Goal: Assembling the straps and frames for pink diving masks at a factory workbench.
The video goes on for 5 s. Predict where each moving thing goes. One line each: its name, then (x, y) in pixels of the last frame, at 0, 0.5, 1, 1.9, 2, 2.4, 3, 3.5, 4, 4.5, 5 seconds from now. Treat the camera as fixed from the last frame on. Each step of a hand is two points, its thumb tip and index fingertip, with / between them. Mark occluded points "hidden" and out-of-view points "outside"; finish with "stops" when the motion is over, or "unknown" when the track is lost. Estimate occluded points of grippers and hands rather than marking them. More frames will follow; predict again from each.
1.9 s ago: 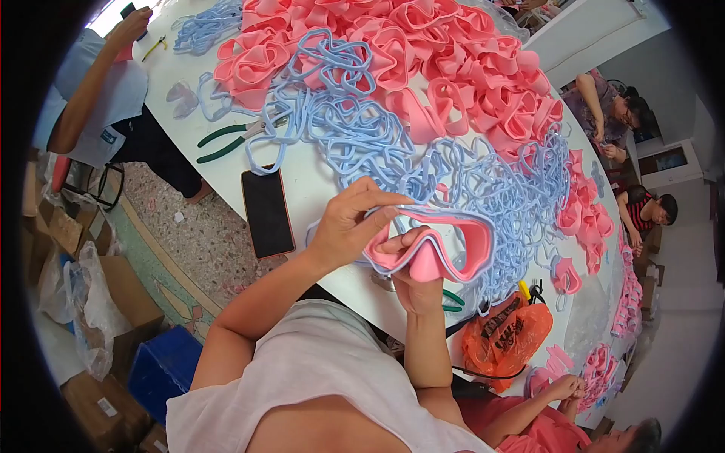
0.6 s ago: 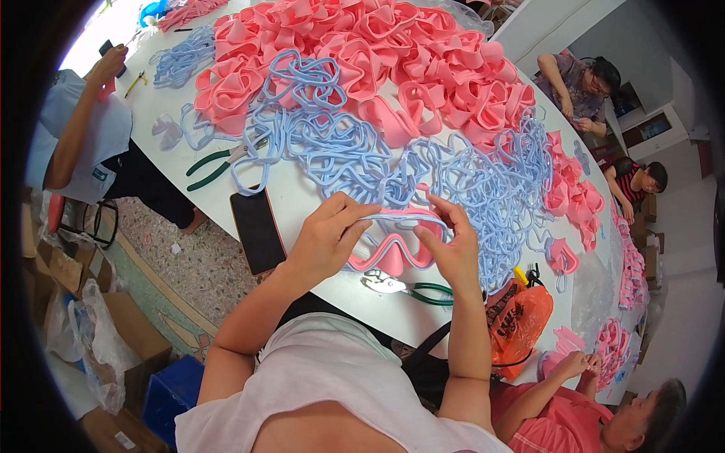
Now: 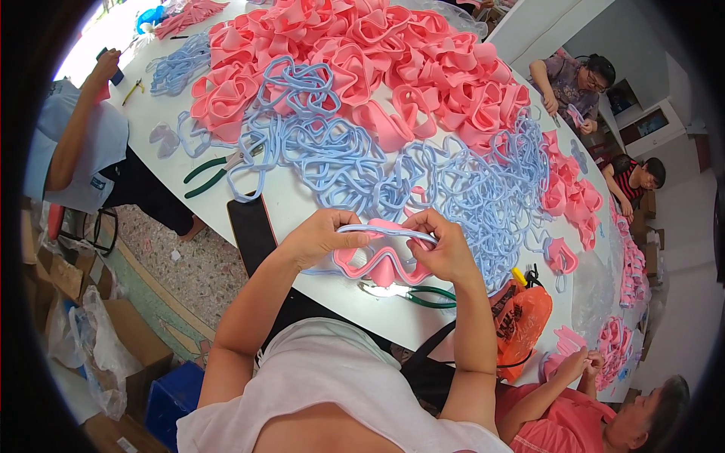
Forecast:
pink diving mask skirt with blue inner rim: (384, 253) (382, 244) (386, 236) (386, 251) (384, 252) (384, 256) (386, 252) (359, 230) (352, 242) (357, 257) (356, 259)
clear mask lens: hidden hidden hidden hidden hidden hidden hidden (459, 262) (453, 263) (423, 275) (442, 274)
left hand: (370, 240)/(361, 240) (365, 215)/(362, 218) (357, 221)/(363, 203) (355, 229)/(367, 212) (356, 229)/(367, 211) (362, 247)/(365, 214) (372, 275)/(369, 222) (343, 249)/(329, 193) (335, 263)/(322, 206) (338, 276)/(330, 222) (339, 278)/(329, 223)
right hand: (410, 243)/(408, 227) (404, 233)/(411, 216) (413, 223)/(421, 210) (403, 233)/(404, 216) (404, 235)/(406, 219) (401, 239)/(403, 223) (427, 235)/(422, 216) (461, 284)/(471, 286) (452, 281)/(467, 274) (439, 280)/(434, 265) (455, 280)/(457, 264)

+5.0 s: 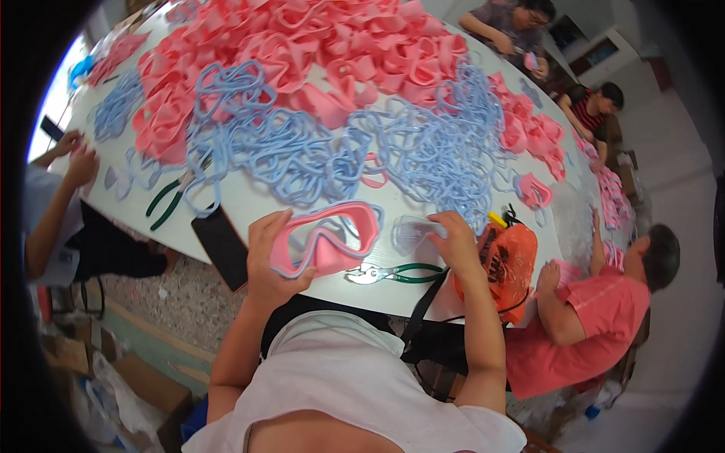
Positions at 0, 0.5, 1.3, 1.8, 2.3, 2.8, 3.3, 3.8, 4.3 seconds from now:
pink diving mask skirt with blue inner rim: (324, 240) (347, 250) (352, 262) (355, 235) (337, 237) (336, 223) (329, 204) (322, 227) (310, 236)
clear mask lens: (417, 234) (344, 247) (348, 258) (354, 229) (336, 233) (333, 217) (328, 197) (320, 219) (308, 227)
left hand: (313, 263)/(288, 212) (351, 280)/(317, 223) (353, 286)/(334, 272) (327, 259)/(313, 205) (334, 239)/(337, 230) (310, 234)/(306, 187) (297, 208)/(286, 174) (306, 261)/(305, 220) (289, 258)/(285, 223)
right hand: (432, 238)/(429, 221) (375, 258)/(359, 226) (372, 254)/(367, 222) (376, 241)/(377, 220) (357, 236)/(361, 218) (353, 222)/(357, 206) (371, 205)/(379, 191) (369, 221)/(372, 203) (365, 260)/(361, 243)

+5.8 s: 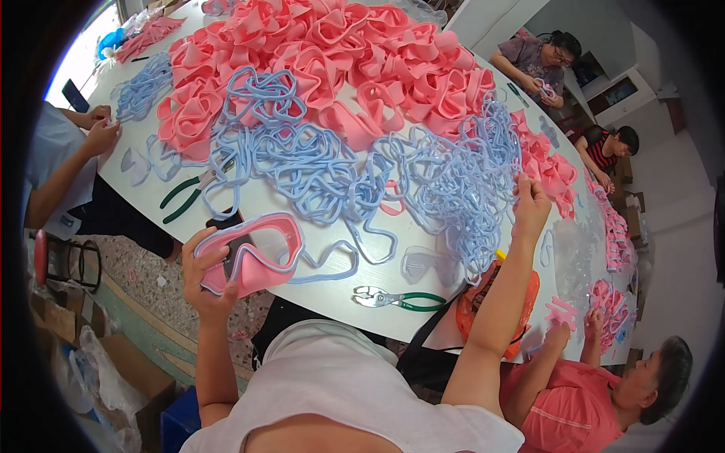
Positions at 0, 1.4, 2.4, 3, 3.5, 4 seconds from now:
pink diving mask skirt with blue inner rim: (252, 255) (325, 282) (336, 287) (305, 247) (291, 256) (296, 270)
clear mask lens: (249, 246) (323, 272) (333, 284) hidden hidden hidden
light blue outer mask frame: (512, 170) (324, 278) (333, 284) (305, 250) (293, 264) (295, 279)
green-handled pliers: (397, 299) (397, 299) (397, 299) (401, 299) (414, 272) (368, 262)
left hand: (240, 280)/(223, 245) (330, 309)/(280, 247) (329, 284)/(329, 262) (283, 259)/(281, 240) (275, 275)/(270, 256) (286, 289)/(286, 268)
right hand: (522, 175)/(514, 180) (344, 260)/(339, 246) (353, 281)/(345, 263) (421, 314)/(424, 292) (444, 287)/(440, 277) (430, 244)/(400, 216)

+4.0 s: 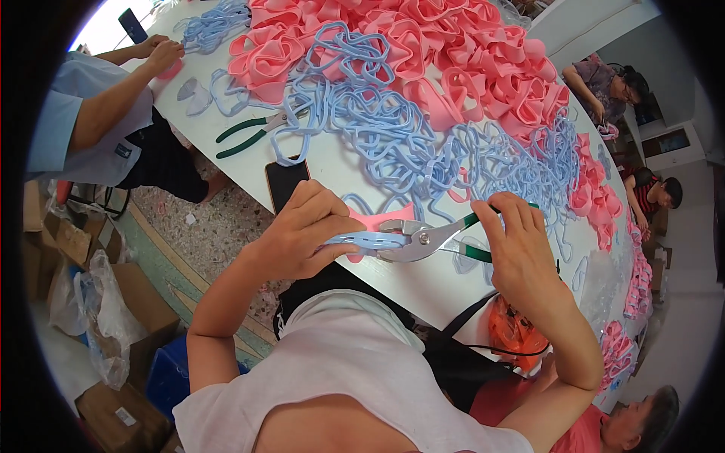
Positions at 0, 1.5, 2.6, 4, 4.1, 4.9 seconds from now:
pink diving mask skirt with blue inner rim: (368, 232) (366, 225) (368, 217) (412, 237) (411, 238) (398, 227)
clear mask lens: hidden hidden (368, 213) hidden hidden (395, 221)
light blue outer mask frame: (365, 241) (363, 238) (367, 220) (410, 237) (408, 238) (393, 228)
green-handled pliers: (444, 239) (440, 235) (440, 283) stops
left hand: (351, 249)/(359, 227) (357, 245)/(355, 227) (324, 196)/(321, 197) (411, 231)/(420, 209) (408, 235)/(418, 216) (389, 193)/(390, 185)
right hand: (501, 236)/(483, 201) (489, 223)/(483, 199) (435, 267)/(450, 245) (426, 238)/(429, 215) (424, 242)/(426, 217) (428, 219)/(431, 176)

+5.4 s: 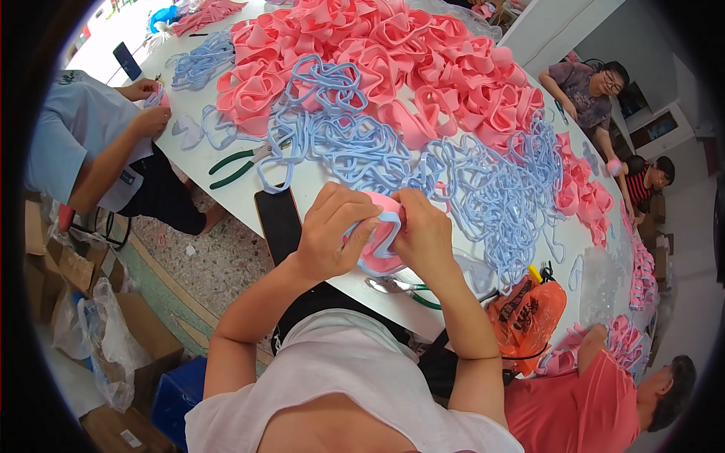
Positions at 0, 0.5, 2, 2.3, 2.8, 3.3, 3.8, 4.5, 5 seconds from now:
pink diving mask skirt with blue inner rim: (379, 232) (379, 215) (389, 205) (398, 213) (352, 188) (329, 198) (335, 210) (340, 204) (345, 200)
clear mask lens: hidden hidden hidden hidden (359, 191) (334, 203) hidden hidden hidden
light blue outer mask frame: (381, 236) (370, 221) (392, 228) (400, 218) (357, 191) (334, 205) (341, 225) (348, 217) (353, 215)
green-handled pliers: (410, 289) (410, 289) (410, 289) (410, 289) (410, 289) (429, 282) (427, 229) (427, 226) (436, 226)
left hand: (372, 215)/(371, 209) (361, 214)/(357, 196) (389, 224)/(390, 209) (383, 227)/(380, 212) (341, 204)/(333, 190) (320, 217)/(311, 202) (324, 230)/(322, 214) (329, 225)/(328, 209) (336, 223)/(332, 209)
right hand: (393, 224)/(393, 198) (389, 227)/(393, 212) (403, 224)/(407, 211) (428, 224)/(430, 207) (422, 312)/(428, 287) (456, 285)/(452, 270) (477, 234)/(464, 202) (476, 226)/(472, 207) (478, 219)/(482, 211)

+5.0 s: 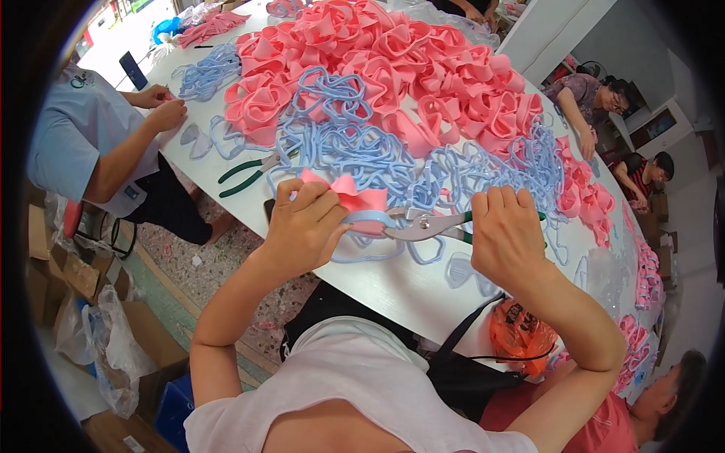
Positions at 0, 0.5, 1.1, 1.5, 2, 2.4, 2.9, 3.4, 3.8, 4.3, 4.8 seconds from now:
pink diving mask skirt with blue inner rim: (355, 205) (360, 219) (378, 227) (357, 187) (348, 154) (358, 158) (345, 180) (362, 204) (365, 212) (365, 191) (384, 233)
clear mask lens: hidden hidden hidden hidden (352, 155) (368, 157) (346, 187) (353, 192) (359, 196) (365, 201) (384, 242)
light blue outer mask frame: (362, 220) (364, 224) (380, 233) (359, 187) (353, 155) (367, 158) (346, 186) (353, 212) (359, 217) (365, 198) (384, 237)
green-handled pliers: (443, 226) (451, 208) (429, 201) (426, 163) (421, 193) (428, 192) (465, 191) (425, 202) (429, 206) (418, 296) (415, 296)
left hand: (346, 228)/(343, 214) (352, 233)/(345, 219) (364, 237)/(365, 222) (345, 199)/(338, 189) (341, 171)/(328, 167) (342, 175)/(329, 156) (316, 183)/(311, 168) (356, 209)/(360, 189) (352, 203)/(358, 190) (325, 162)/(335, 166) (361, 188)/(368, 198)
right hand: (482, 221)/(485, 213) (490, 210)/(488, 197) (459, 181)/(460, 167) (468, 167)/(470, 149) (438, 220)/(443, 200) (446, 215)/(448, 207) (477, 225)/(477, 203) (473, 191)/(474, 186) (470, 201)/(469, 193) (433, 303)/(441, 289) (444, 232)/(440, 229)

